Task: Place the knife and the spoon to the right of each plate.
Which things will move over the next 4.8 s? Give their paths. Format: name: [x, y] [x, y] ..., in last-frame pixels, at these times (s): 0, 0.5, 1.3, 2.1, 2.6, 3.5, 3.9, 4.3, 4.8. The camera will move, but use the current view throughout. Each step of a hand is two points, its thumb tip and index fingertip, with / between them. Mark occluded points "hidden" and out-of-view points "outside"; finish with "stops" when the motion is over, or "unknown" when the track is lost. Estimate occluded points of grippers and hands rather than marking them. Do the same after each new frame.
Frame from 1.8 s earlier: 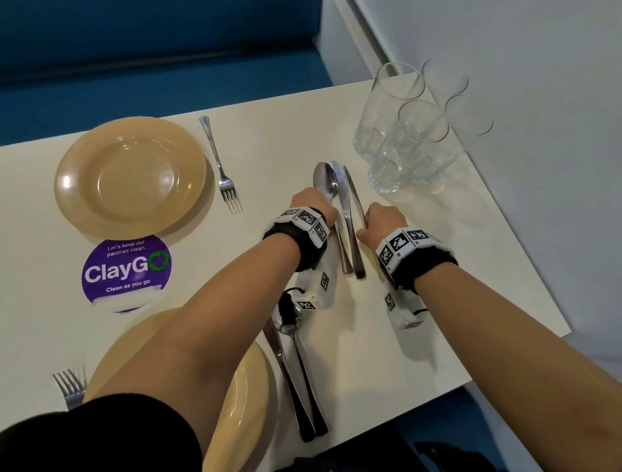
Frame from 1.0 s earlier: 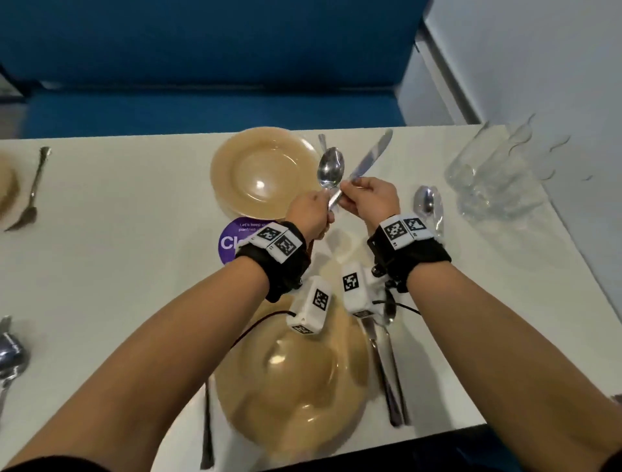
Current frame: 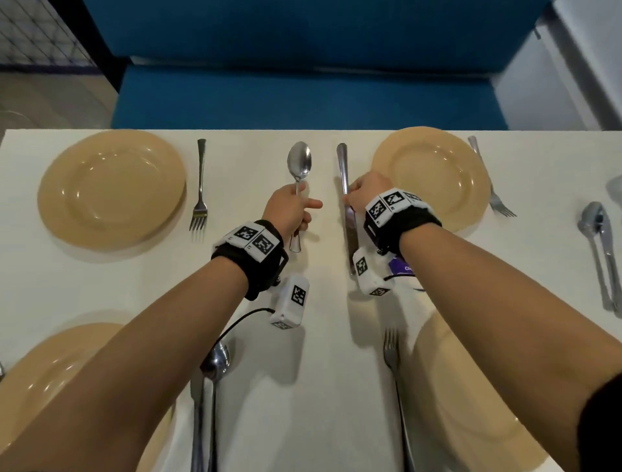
metal spoon: [297, 190] [312, 183] [317, 169] [332, 202] [340, 183] [345, 181] stops
metal table knife: [347, 202] [350, 210] [350, 210] [349, 188] [352, 177] [356, 182] stops
left hand: [305, 195]/[304, 185] [306, 190]/[308, 194] [310, 149]/[313, 154] [331, 190]/[330, 186] [341, 170]/[335, 158] [341, 171]/[340, 158] [341, 173]/[339, 159] [340, 168]/[340, 153] [515, 205]/[504, 186]
right hand: [347, 196]/[347, 202] [334, 190]/[332, 176] [329, 167]/[333, 182] [346, 187]/[346, 182] [351, 173]/[351, 169] [359, 171]/[354, 172] [359, 172]/[354, 173] [368, 167]/[363, 157] [538, 214]/[546, 200]

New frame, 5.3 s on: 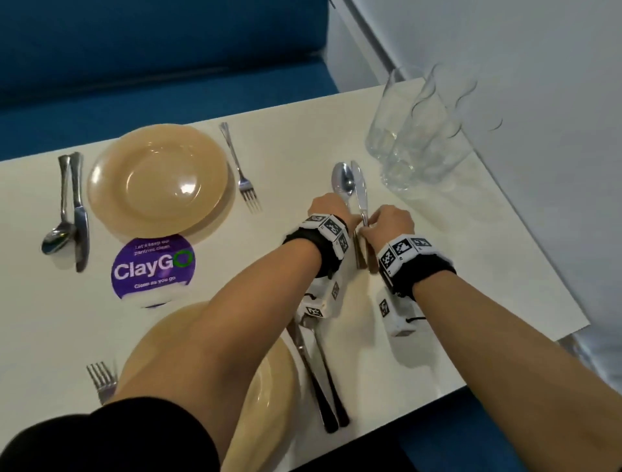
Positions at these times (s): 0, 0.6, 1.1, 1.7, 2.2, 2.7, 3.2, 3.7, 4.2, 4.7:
metal spoon: [349, 209] [338, 205] [147, 177] outside outside outside outside outside outside outside
metal table knife: [364, 214] [363, 196] [181, 158] outside outside outside outside outside outside outside
left hand: [359, 215]/[345, 219] [336, 206]/[336, 224] [122, 188]/[142, 207] outside outside outside outside outside outside outside
right hand: [362, 228]/[371, 226] [357, 215]/[363, 224] [140, 178]/[146, 199] outside outside outside outside outside outside outside

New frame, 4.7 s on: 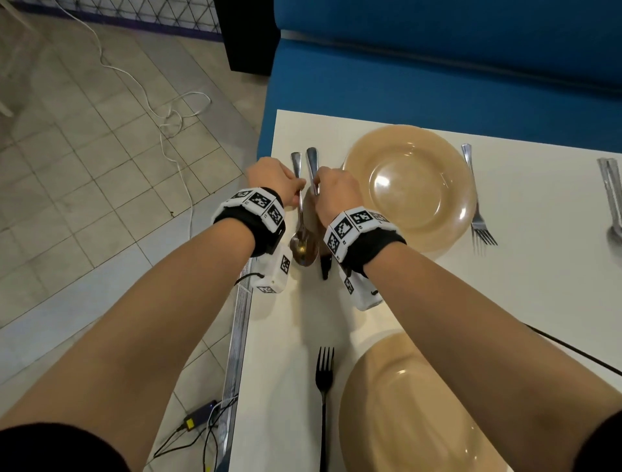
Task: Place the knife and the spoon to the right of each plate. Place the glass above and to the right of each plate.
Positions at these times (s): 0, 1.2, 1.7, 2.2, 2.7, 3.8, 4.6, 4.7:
metal spoon: [300, 207] [310, 172] [311, 171] [312, 171] [311, 172] [308, 167] stops
metal table knife: [318, 209] [321, 181] [321, 180] [321, 180] [321, 183] [316, 165] stops
left hand: [306, 178]/[299, 190] [305, 162]/[311, 150] [307, 163]/[311, 151] [309, 163]/[313, 151] [307, 166]/[311, 153] [417, 152]/[398, 125] outside outside
right hand: [322, 185]/[318, 180] [321, 157]/[320, 154] [319, 159]/[320, 153] [319, 158]/[320, 152] [319, 159]/[320, 155] [445, 160]/[454, 139] outside outside

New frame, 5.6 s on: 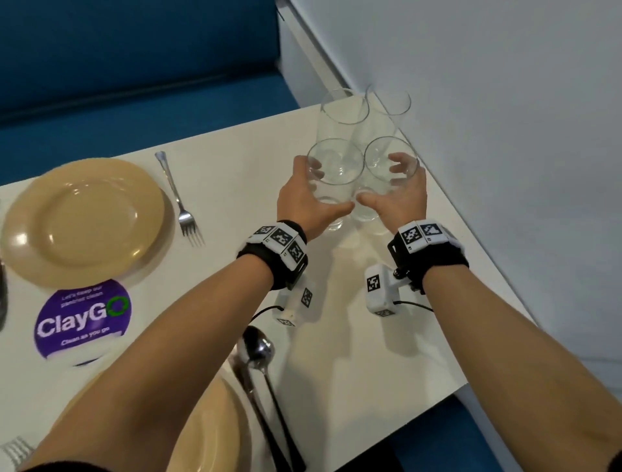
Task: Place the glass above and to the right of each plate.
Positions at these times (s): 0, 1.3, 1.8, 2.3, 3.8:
clear drinking glass: [331, 181] outside outside outside outside
clear drinking glass: [382, 178] outside outside outside outside
left hand: [354, 203]/[319, 169] outside outside outside outside
right hand: [359, 194]/[388, 159] outside outside outside outside

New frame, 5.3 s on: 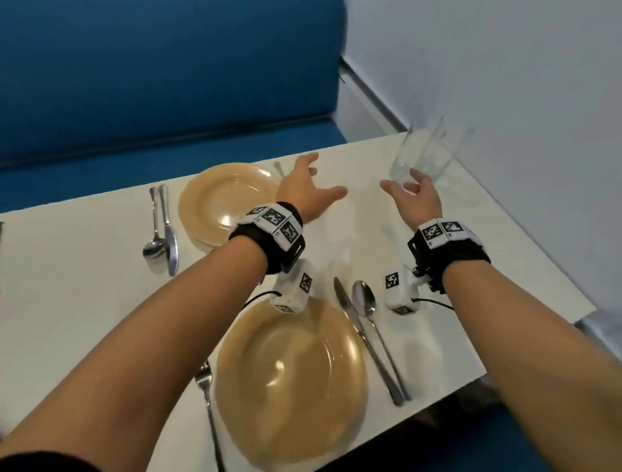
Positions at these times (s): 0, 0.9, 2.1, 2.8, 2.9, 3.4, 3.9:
clear drinking glass: [412, 151] [423, 149] [188, 240] [192, 242] [191, 243] [191, 243] [184, 245]
clear drinking glass: [439, 154] [453, 143] [303, 230] [312, 254] stops
left hand: [347, 186]/[316, 157] [430, 166]/[403, 149] [217, 250]/[183, 228] [215, 254]/[177, 232] [215, 254]/[177, 231] [214, 253]/[174, 231] [208, 254]/[169, 233]
right hand: [383, 179]/[410, 169] [429, 162]/[443, 142] [292, 249]/[307, 214] [305, 278]/[313, 237] stops

